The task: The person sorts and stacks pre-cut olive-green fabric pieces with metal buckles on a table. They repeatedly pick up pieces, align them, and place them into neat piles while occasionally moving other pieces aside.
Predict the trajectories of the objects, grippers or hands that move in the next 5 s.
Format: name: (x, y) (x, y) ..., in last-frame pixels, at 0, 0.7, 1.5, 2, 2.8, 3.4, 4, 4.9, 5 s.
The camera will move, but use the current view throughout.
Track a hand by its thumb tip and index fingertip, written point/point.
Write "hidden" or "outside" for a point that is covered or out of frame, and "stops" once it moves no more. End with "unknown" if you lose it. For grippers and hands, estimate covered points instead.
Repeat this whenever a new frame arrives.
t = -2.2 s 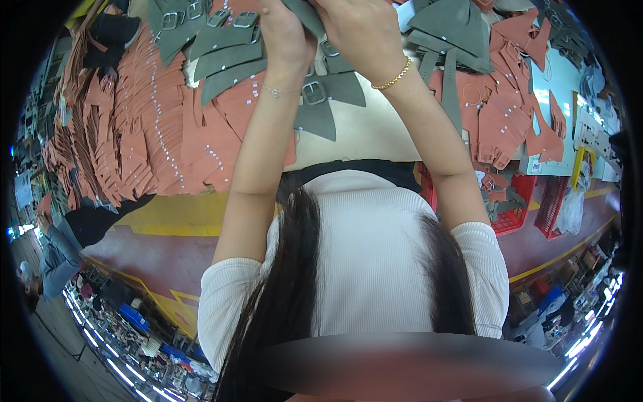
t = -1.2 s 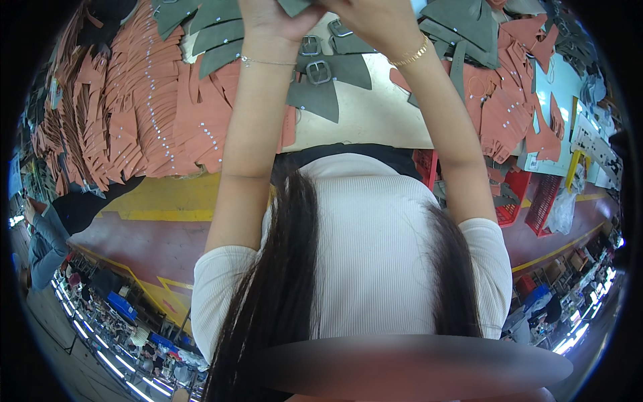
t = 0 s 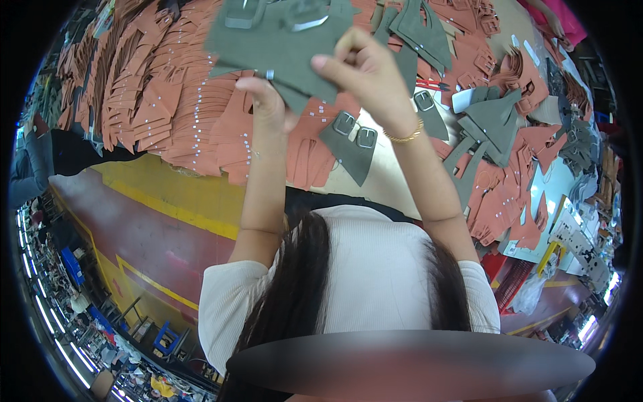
bunch of plain olive fabric pieces: (276, 80) (245, 88) (267, 16) hidden hidden hidden hidden hidden hidden
olive piece with two buckles: (276, 38) (220, 69) (267, 6) (271, 12) hidden hidden hidden hidden hidden
olive piece with two buckles: (322, 29) (326, 15) hidden hidden hidden hidden hidden hidden hidden
plain olive fabric piece: hidden hidden hidden (423, 37) (423, 37) (423, 37) (423, 37) (445, 80) (448, 90)
plain olive fabric piece: (495, 119) (495, 119) (495, 119) (495, 119) (495, 119) (497, 113) (500, 109) (458, 92) (463, 103)
left hand: (244, 60)/(285, 33) (218, 72)/(225, 58) (254, 12)/(261, 7) (243, 23)/(256, 23) (284, 61)/(289, 64) (307, 60)/(316, 59) (373, 62)/(378, 68) (453, 55)/(457, 44) (468, 63)/(474, 54)
right hand: (312, 58)/(337, 62) (344, 24)/(340, 13) (337, 87)/(327, 77) (465, 117)/(464, 108) (504, 144)/(508, 136) (484, 125)/(490, 117) (502, 124)/(502, 122) (487, 90)/(487, 78) (483, 97)/(481, 83)

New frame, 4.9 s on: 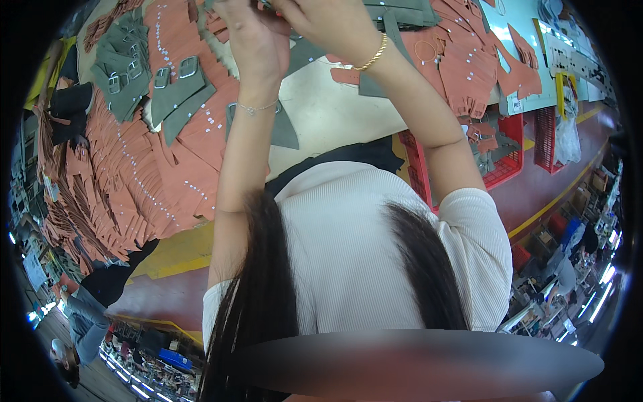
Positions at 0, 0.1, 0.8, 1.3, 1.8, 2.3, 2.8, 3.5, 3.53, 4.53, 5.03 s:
olive piece with two buckles: (279, 126) (279, 126) (263, 125) (229, 101) (120, 161) (131, 181) (121, 151) hidden hidden hidden hidden
olive piece with two buckles: (177, 86) (177, 86) (177, 86) (177, 86) (172, 92) (166, 98) (121, 154) (102, 133) (97, 135) (112, 101) (112, 101)
plain olive fabric piece: (263, 6) (270, 11) (103, 121) (149, 148) (150, 159) hidden hidden hidden hidden hidden hidden
plain olive fabric piece: (269, 6) (277, 12) (99, 124) (112, 159) (115, 185) hidden hidden hidden hidden hidden hidden
left hand: outside outside (71, 133)/(70, 87) (109, 156)/(113, 141) (106, 171)/(106, 150) (118, 200)/(115, 187) (126, 185)/(123, 152) (117, 141)/(124, 121) (114, 141)/(118, 119) (110, 116)/(117, 100) (122, 91)/(127, 77)
right hand: outside outside (278, 111)/(272, 85) (211, 85)/(196, 61) (107, 128)/(97, 110) (182, 112)/(179, 106) (139, 179)/(135, 175) (164, 157)/(153, 154) (171, 158)/(159, 155) (411, 9)/(415, 1) (401, 21)/outside

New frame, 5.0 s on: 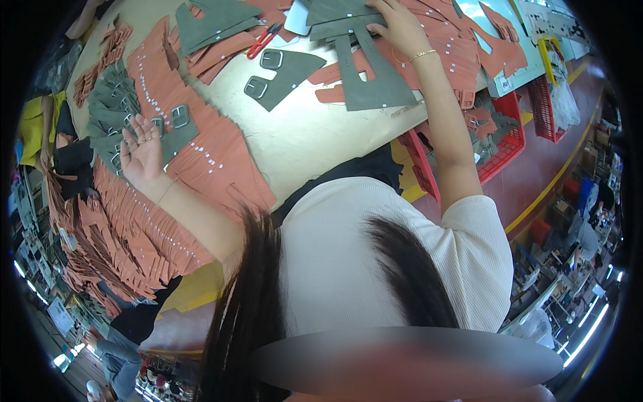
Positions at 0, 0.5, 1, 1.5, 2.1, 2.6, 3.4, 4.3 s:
olive piece with two buckles: (283, 76) (283, 76) (283, 76) (283, 76) (283, 76) (283, 76) (282, 71) (182, 129)
olive piece with two buckles: (178, 131) (178, 131) (178, 131) (178, 131) (178, 131) (178, 131) (178, 131) (165, 154)
plain olive fabric piece: (216, 20) (216, 20) (216, 20) (231, 30) (189, 44) (270, 113) (270, 131) (132, 222)
plain olive fabric piece: (342, 10) (342, 10) (342, 10) outside outside (263, 46) (228, 126) (131, 232)
left hand: (122, 145)/(124, 131) (125, 143)/(127, 131) (132, 142)/(133, 130) (215, 37)/(222, 36) (170, 31)/(161, 31) (279, 123)/(275, 113) (244, 135)/(242, 121) (142, 234)/(133, 224)
right hand: (373, 27)/(372, 4) (373, 25)/(374, 7) (365, 6)/outside (364, 7)/(369, 3) outside (304, 75)/(281, 61) (296, 66)/(294, 45) (196, 121)/(213, 104)

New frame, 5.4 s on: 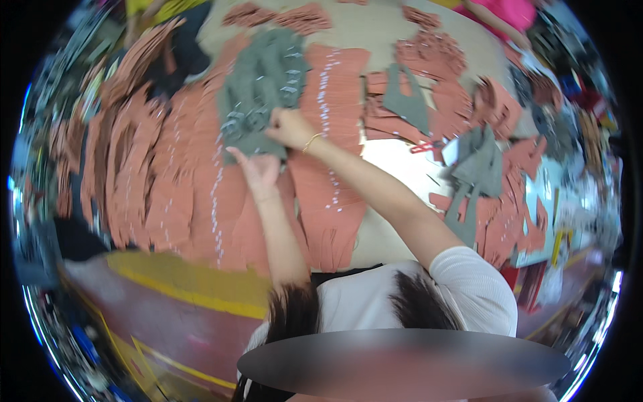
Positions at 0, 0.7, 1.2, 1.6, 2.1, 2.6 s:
left hand: (226, 148)/(247, 126) (246, 134)/(255, 129) (247, 135)/(255, 128) (244, 132)/(251, 124) (243, 132)/(251, 125) (237, 137)/(244, 128)
right hand: (260, 134)/(272, 126) (284, 42)/(292, 54) (284, 51)/(302, 57) (282, 49)/(299, 59) (273, 51)/(271, 61) (266, 54)/(258, 54)

